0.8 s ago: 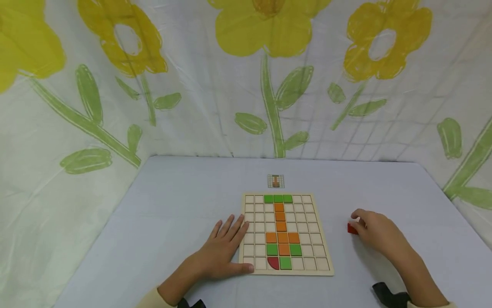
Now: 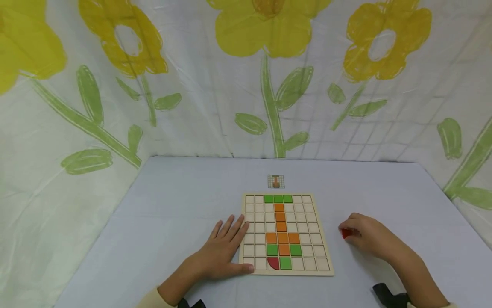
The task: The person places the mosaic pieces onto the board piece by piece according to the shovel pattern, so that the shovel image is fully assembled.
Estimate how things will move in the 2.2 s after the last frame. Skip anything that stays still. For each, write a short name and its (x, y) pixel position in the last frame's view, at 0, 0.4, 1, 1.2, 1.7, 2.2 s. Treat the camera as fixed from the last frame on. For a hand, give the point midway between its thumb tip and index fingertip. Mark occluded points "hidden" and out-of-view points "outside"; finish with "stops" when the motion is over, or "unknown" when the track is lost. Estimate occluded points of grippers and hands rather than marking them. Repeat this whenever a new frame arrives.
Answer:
red quarter-circle mosaic piece: (347, 233) (346, 231) (331, 239) (324, 245) (307, 259) hidden
right hand: (340, 236) (337, 236) (323, 244) (316, 250) (301, 264) unknown

